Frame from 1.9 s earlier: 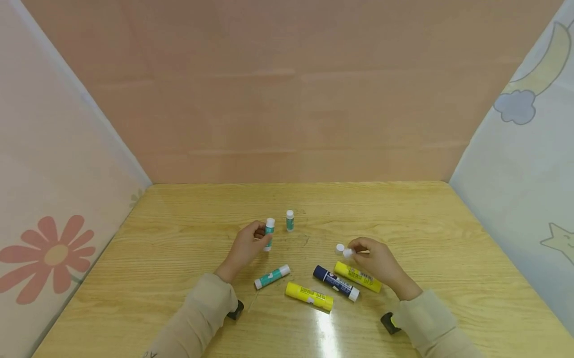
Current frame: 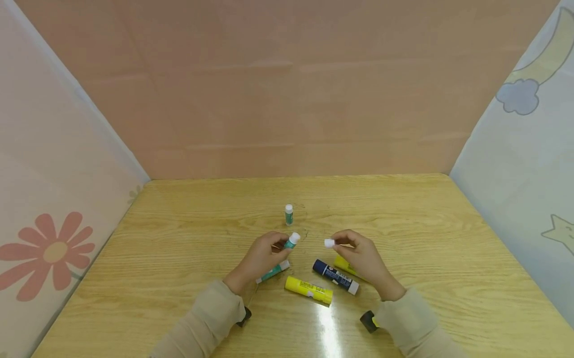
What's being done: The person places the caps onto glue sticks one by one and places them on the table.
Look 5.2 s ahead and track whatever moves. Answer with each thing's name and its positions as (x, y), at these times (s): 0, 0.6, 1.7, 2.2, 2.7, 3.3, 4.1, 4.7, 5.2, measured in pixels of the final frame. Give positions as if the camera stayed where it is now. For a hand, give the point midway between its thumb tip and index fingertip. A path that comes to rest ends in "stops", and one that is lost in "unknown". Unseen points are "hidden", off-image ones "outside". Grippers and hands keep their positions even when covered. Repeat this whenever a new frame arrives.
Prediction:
small teal and white glue stick: (289, 245) (293, 248) (300, 254) (301, 257) (302, 259) (300, 262) stops
small white cap: (329, 243) (325, 243) (320, 245) (319, 248) (318, 252) (316, 257) (314, 259) (309, 261) (307, 260)
left hand: (296, 249) (300, 253) (306, 259) (308, 262) (308, 265) stops
right hand: (338, 246) (332, 246) (327, 247) (325, 250) (325, 254) (323, 259) (321, 261) (316, 263) (314, 262)

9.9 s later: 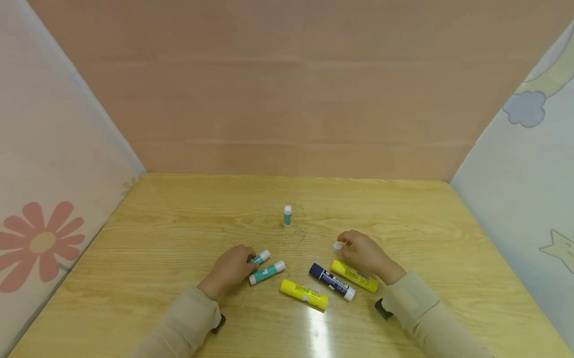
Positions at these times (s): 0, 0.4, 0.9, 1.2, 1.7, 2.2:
left hand: (261, 267) (262, 266) (264, 259) (266, 254) (266, 251) (271, 240)

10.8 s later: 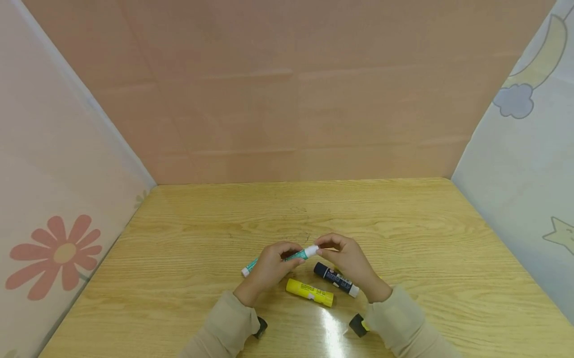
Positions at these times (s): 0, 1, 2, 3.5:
small teal and white glue stick: (299, 257) (298, 259) (297, 264) (298, 268)
small white cap: (313, 250) (311, 254) (309, 260) (308, 264)
left hand: (309, 260) (309, 262) (307, 269) (304, 273)
right hand: (319, 250) (317, 255) (316, 259) (341, 260)

